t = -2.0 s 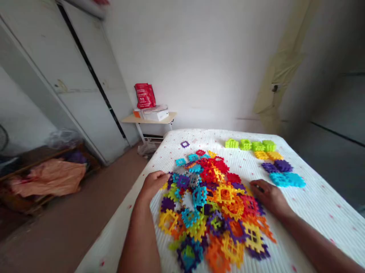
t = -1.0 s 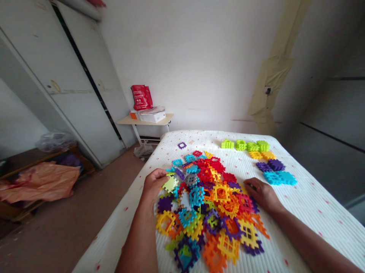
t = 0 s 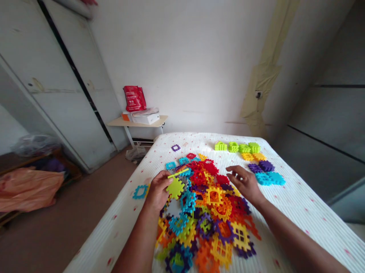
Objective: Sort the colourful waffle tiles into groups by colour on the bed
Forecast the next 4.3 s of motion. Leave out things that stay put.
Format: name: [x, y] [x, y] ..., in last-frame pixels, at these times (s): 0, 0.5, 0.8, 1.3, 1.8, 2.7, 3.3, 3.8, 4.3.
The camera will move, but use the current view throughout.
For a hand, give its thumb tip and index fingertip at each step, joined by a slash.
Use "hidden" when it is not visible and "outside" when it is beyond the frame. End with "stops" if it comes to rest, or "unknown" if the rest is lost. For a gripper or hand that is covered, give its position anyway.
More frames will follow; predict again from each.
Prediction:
lime green solid square tile: [175, 187] [182, 195] [177, 187] [179, 181] [179, 178] [178, 177] stops
lime green triangular tile: [179, 174] [185, 179] [221, 157] [227, 166] [225, 167] [225, 167] [228, 160] [220, 142] [220, 143]
left hand: [173, 180]/[169, 177] [181, 185]/[178, 180] [175, 179]/[173, 175] [176, 181]/[173, 174] [176, 181]/[173, 171] [174, 178]/[171, 170] [175, 178]/[171, 171] [172, 178]/[169, 172] [171, 179]/[168, 172]
right hand: [229, 175]/[227, 172] [195, 178]/[192, 180] [226, 158]/[225, 159] [233, 167]/[230, 165] [235, 166]/[227, 162] [235, 164]/[229, 163] [233, 163]/[229, 160] [224, 144]/[222, 141] [223, 145]/[222, 142]

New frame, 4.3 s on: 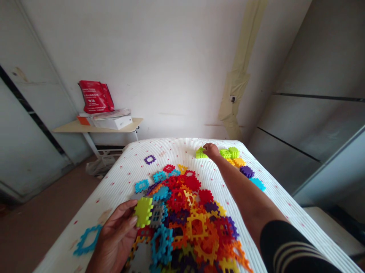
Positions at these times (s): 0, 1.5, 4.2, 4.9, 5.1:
lime green solid square tile: [144, 212] [194, 170] [232, 148] hidden hidden
left hand: [137, 216]/[134, 203] [140, 211]/[137, 200] [133, 208]/[131, 204] [89, 244]/[91, 241] [107, 254]/[108, 254]
right hand: [205, 152]/[203, 149] [194, 179]/[195, 166] [234, 151]/[232, 145] [229, 208]/[223, 202] [227, 204]/[222, 201]

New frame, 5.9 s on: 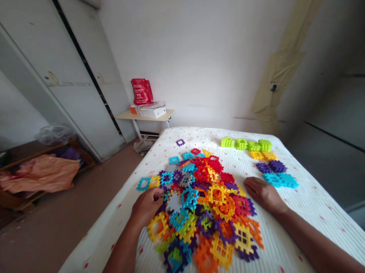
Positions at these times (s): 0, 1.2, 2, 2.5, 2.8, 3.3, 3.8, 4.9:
lime green triangular tile: hidden hidden hidden [191, 170] [197, 171] [203, 171] [201, 175] [197, 180]
purple solid square tile: [163, 205] [163, 204] [173, 184] hidden hidden hidden hidden hidden
left hand: [160, 199]/[162, 195] [164, 199]/[168, 189] [177, 177]/[173, 173] [187, 168]/[185, 166] [193, 171]/[190, 166] [199, 170]/[197, 169] [200, 170]/[196, 171] [197, 171]/[193, 169]
right hand: [247, 186]/[244, 186] [247, 186]/[244, 187] [247, 185]/[244, 187] [247, 185]/[244, 187] [236, 178]/[233, 177] [212, 173]/[208, 175] [198, 192]/[196, 190] [205, 181]/[200, 178]

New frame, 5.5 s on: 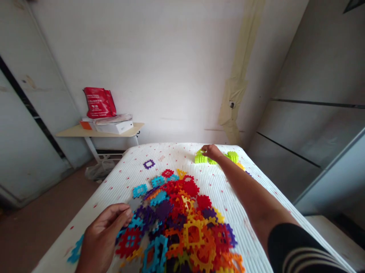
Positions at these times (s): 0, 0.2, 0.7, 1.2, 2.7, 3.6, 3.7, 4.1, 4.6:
stack of lime green triangular tiles: [201, 159] [201, 159] [201, 159] [201, 159] [201, 159] [200, 164] [200, 164] [201, 165] [200, 167]
left hand: [131, 210]/[126, 209] [130, 212]/[126, 210] [132, 211]/[128, 210] [141, 233]/[139, 232] outside [138, 244]/[143, 224] [139, 243]/[143, 224] [140, 245]/[144, 225] [145, 235]/[150, 219]
right hand: [204, 154]/[202, 151] [204, 155]/[202, 152] [204, 156]/[202, 153] [207, 186]/[205, 185] [214, 183]/[207, 170] [203, 168]/[201, 163] [203, 168]/[201, 162] [202, 170]/[200, 162] [201, 175]/[200, 162]

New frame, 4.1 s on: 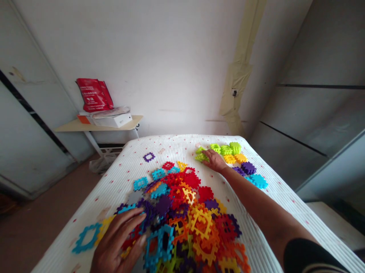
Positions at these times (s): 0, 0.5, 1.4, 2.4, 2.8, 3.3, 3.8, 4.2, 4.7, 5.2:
stack of lime green triangular tiles: [201, 156] [201, 159] [202, 159] [200, 147] stops
left hand: [141, 237]/[144, 218] [145, 228]/[149, 212] [199, 163]/[199, 157] [196, 144]/[195, 145] [197, 142]/[196, 143] [198, 143]/[197, 144] [200, 145]/[199, 144] stops
right hand: [203, 161]/[201, 153] [202, 166]/[200, 153] [202, 165]/[200, 157] [201, 148]/[203, 145] [202, 145]/[203, 145] [202, 146]/[203, 143] [203, 150]/[201, 143] [203, 148]/[202, 144] stops

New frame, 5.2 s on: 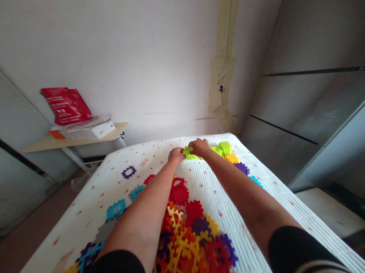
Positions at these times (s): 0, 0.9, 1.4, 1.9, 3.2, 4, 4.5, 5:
pile of colourful waffle tiles: [175, 238] [175, 238] [175, 238] [175, 238] [172, 257] [173, 247] [169, 249] [166, 254]
left hand: [187, 152]/[185, 151] [187, 152]/[184, 152] [170, 152]/[169, 148] outside/[71, 271] outside outside outside outside

